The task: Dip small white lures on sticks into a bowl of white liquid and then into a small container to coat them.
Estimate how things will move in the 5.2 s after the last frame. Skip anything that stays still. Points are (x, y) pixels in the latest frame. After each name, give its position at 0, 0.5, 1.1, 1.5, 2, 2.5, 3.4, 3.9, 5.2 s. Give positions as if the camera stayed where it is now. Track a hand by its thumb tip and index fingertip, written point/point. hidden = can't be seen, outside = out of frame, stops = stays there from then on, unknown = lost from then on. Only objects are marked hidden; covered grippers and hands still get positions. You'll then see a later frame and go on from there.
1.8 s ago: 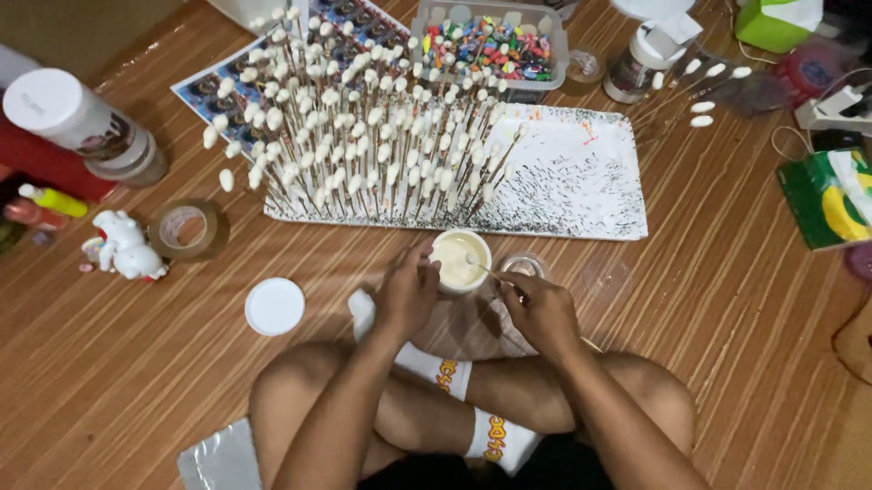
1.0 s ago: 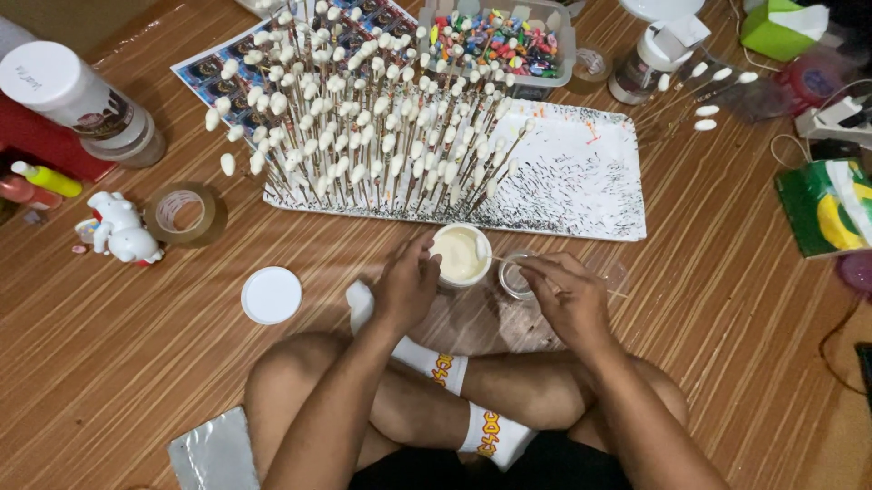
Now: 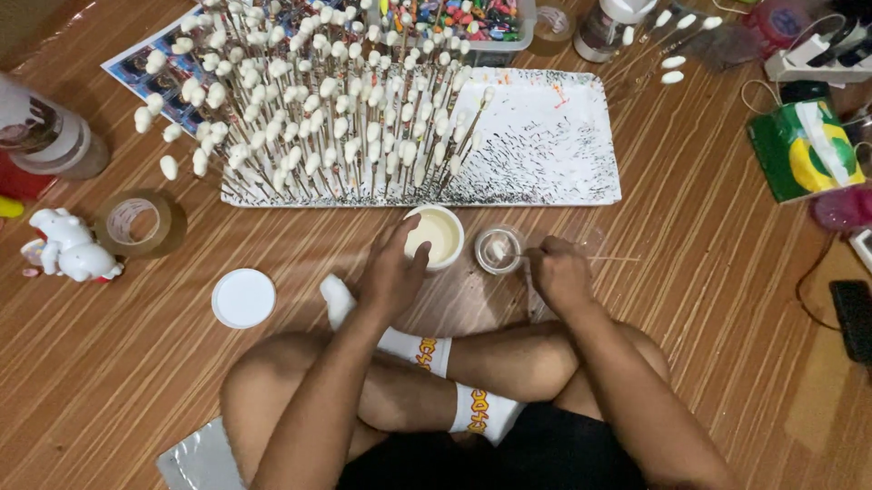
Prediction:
white lure on a stick: (499, 250) (499, 256) (501, 256) (519, 238) (545, 236) (509, 243) (516, 248) (559, 228) (745, 97)
left hand: (427, 249)/(417, 219) (431, 250)/(422, 220) (430, 249)/(421, 220) (432, 250)/(421, 220) (431, 250)/(422, 221) (433, 252)/(424, 219) (439, 255)/(431, 220) (436, 253)/(428, 219) (441, 246)/(436, 213)
right hand: (533, 256)/(530, 255) (523, 262)/(521, 261) (523, 263)/(521, 261) (552, 262)/(547, 249) (563, 253)/(560, 241) (551, 263)/(546, 255) (547, 267)/(544, 259) (561, 249)/(559, 237) (677, 131)/(678, 127)

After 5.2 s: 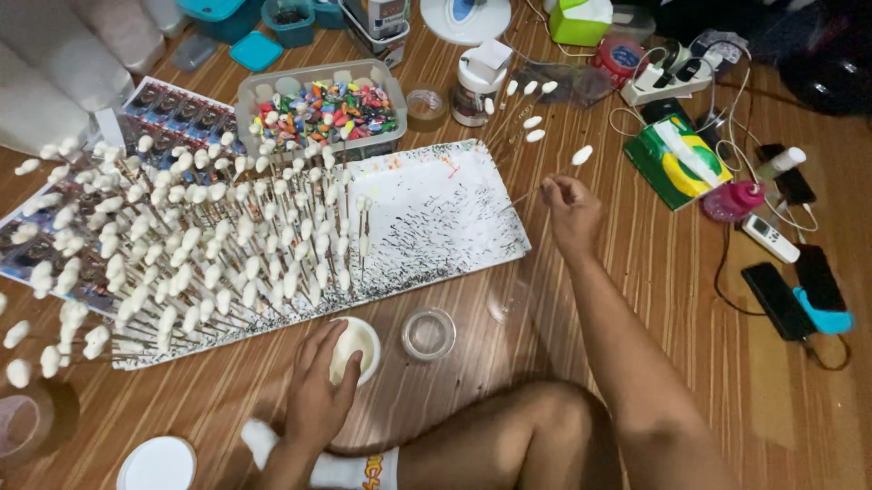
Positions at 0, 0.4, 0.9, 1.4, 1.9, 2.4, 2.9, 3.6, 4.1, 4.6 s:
white lure on a stick: (582, 155) (580, 126) (571, 131) (569, 132) (554, 140) stops
white lure on a stick: (364, 245) (364, 245) (364, 245) (364, 245) (364, 245) (367, 249) (327, 375) (326, 365) (328, 361) (324, 367)
left hand: (356, 359)/(343, 325) (355, 347)/(345, 321) (355, 349)/(345, 322) (357, 348)/(348, 322) (353, 346)/(345, 321) (355, 347)/(338, 318) (338, 354)/(337, 327) (335, 362)/(322, 332) (334, 359)/(320, 330) (356, 371)/(361, 360)
right hand: (548, 184)/(548, 180) (549, 153)/(548, 150) (541, 157)/(541, 154) (539, 161)/(542, 156) (413, 251)/(414, 237) (375, 268)/(368, 262) (418, 363)/(399, 349) (384, 327)/(390, 332) (383, 323)/(393, 334) (387, 322)/(397, 335)

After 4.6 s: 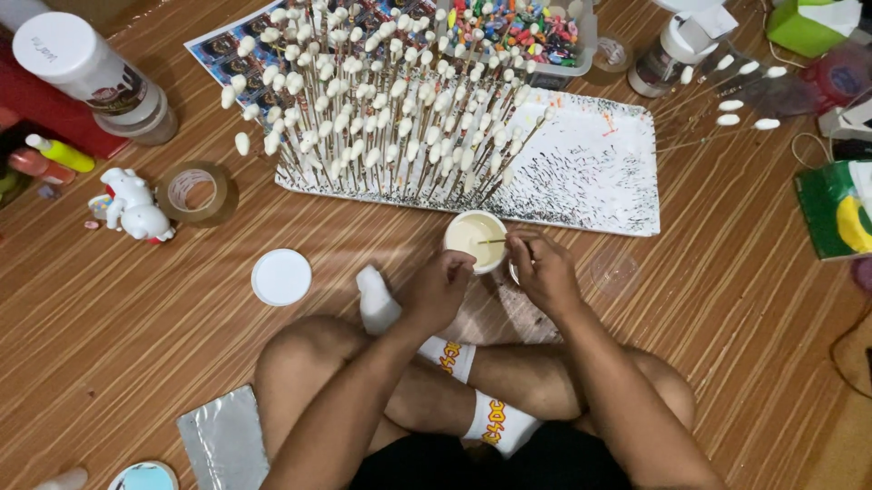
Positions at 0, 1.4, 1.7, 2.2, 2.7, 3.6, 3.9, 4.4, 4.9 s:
white lure on a stick: (473, 244) (495, 242) (497, 240) (494, 244) (501, 234) (490, 240) (496, 229) (527, 255) (526, 244)
left hand: (468, 271)/(473, 264) (500, 284)/(508, 280) (460, 270)/(458, 271) (468, 273)/(444, 227) (471, 274)/(446, 227) (472, 272)/(446, 227) (465, 269)/(444, 225) stops
right hand: (515, 240)/(517, 257) (518, 279)/(514, 264) (522, 277)/(518, 266) (516, 279)/(511, 267) (525, 274)/(519, 258) (515, 269)/(514, 261) (533, 256)/(528, 252) (534, 275)/(534, 265) (542, 266)/(538, 257)

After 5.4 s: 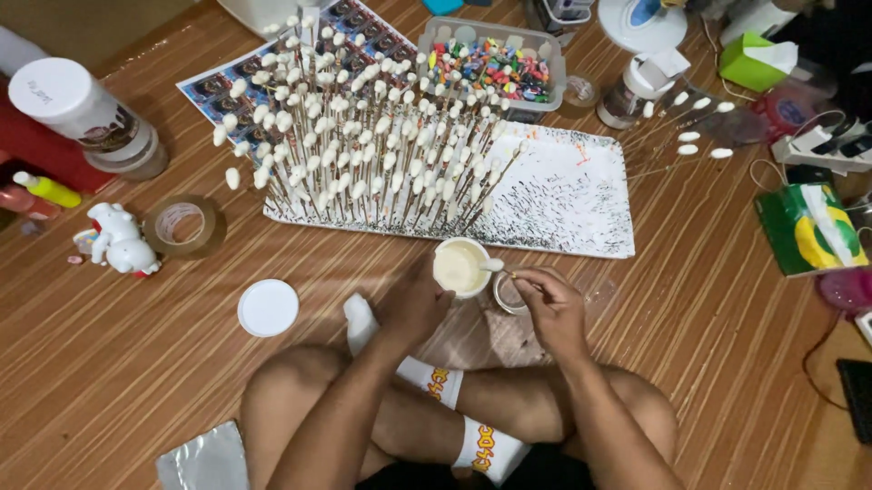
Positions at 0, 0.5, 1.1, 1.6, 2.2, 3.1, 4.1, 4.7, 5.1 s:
white lure on a stick: (492, 265) (563, 323) (520, 291) (523, 292) (521, 292) (530, 289) (538, 294) (737, 187) (755, 163)
left hand: (452, 294)/(429, 253) (451, 296)/(429, 255) (456, 299)/(430, 256) (456, 299)/(431, 257) (453, 297)/(428, 256) (462, 297)/(446, 255) (497, 288)/(503, 252) (515, 268)/(527, 238) (519, 265)/(525, 238)
right hand: (515, 284)/(512, 277) (552, 312)/(550, 302) (550, 298)/(550, 299) (533, 309)/(537, 304) (535, 308)/(538, 306) (556, 309)/(556, 302) (555, 314)/(555, 307) (672, 226)/(678, 220) (694, 185)/(700, 183)

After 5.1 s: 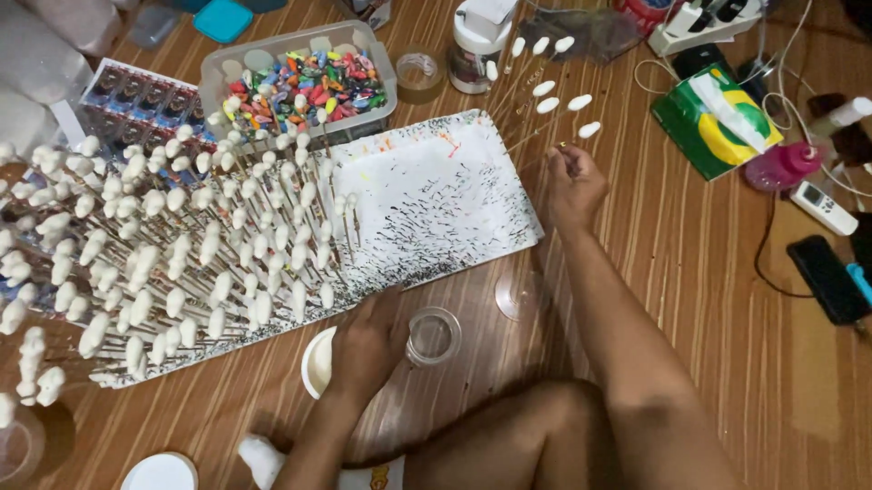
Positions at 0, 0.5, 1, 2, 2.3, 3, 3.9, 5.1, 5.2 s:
white lure on a stick: (589, 129) (579, 131) (570, 136) (546, 147) stops
white lure on a stick: (326, 295) (326, 295) (326, 295) (326, 295) (333, 282) (352, 290) (266, 447) (275, 437) (277, 438)
left hand: (403, 323)/(398, 291) (397, 320)/(393, 288) (395, 320)/(393, 287) (345, 372)/(333, 331) (329, 395)/(302, 349) (340, 400)/(307, 354) (291, 407)/(286, 377) (353, 409)/(366, 397) (355, 399)/(373, 384)
right hand: (555, 150)/(560, 145) (550, 153)/(552, 149) (543, 157)/(542, 156) (366, 283)/(363, 264) (358, 297)/(351, 281) (355, 301)/(343, 293) (370, 379)/(358, 375) (376, 378)/(364, 379) (390, 389)/(377, 389)

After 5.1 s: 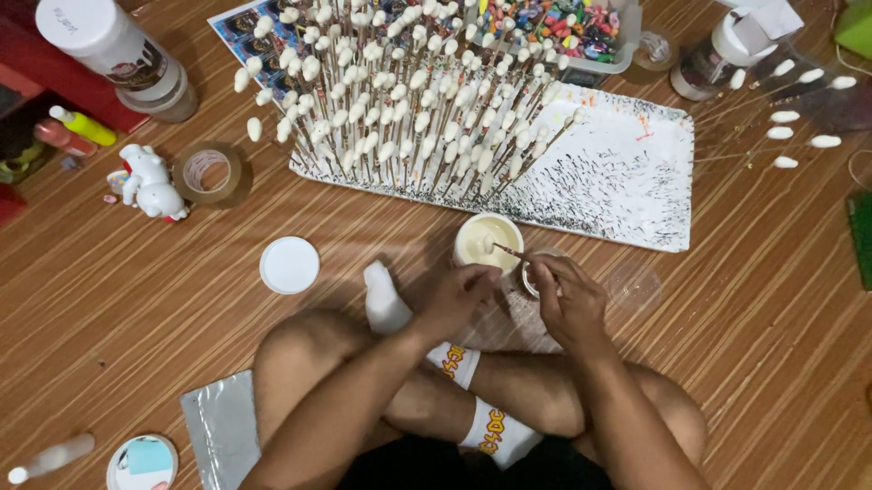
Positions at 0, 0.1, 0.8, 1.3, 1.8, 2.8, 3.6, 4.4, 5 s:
white lure on a stick: (486, 245) (492, 245) (497, 241) (508, 236) (501, 240) (501, 244) (516, 247) (596, 214) (516, 236)
left hand: (494, 282)/(504, 281) (505, 273)/(514, 274) (515, 270)/(520, 267) (457, 246)/(456, 241) (464, 249)/(458, 239) (458, 247)/(454, 228) (457, 243)/(451, 223) (459, 244)/(454, 223) (463, 244)/(459, 223)
right hand: (541, 263)/(529, 259) (551, 277)/(539, 271) (526, 286)/(524, 264) (539, 283)/(534, 268) (536, 281)/(526, 264) (537, 282)/(527, 264) (555, 274)/(553, 262) (594, 272)/(580, 255) (565, 266)/(563, 261)

